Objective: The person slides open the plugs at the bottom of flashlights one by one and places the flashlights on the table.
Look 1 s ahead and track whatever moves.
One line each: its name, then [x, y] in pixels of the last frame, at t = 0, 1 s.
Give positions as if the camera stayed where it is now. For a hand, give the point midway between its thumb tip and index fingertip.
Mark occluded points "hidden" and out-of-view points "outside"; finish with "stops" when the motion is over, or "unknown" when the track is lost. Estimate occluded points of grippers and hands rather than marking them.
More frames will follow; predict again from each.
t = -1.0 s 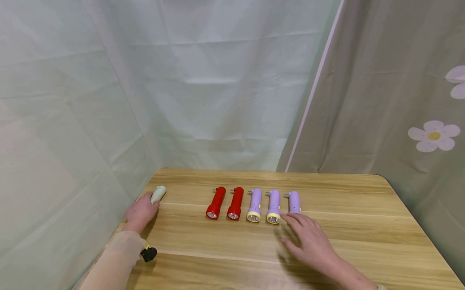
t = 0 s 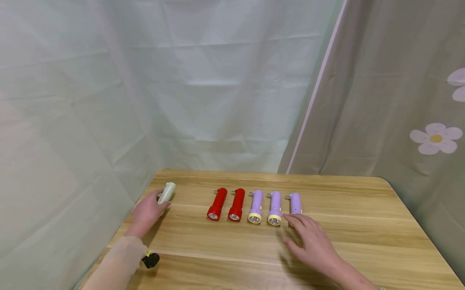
pale green flashlight: [165, 195] [195, 189]
left hand: [157, 197] [188, 189]

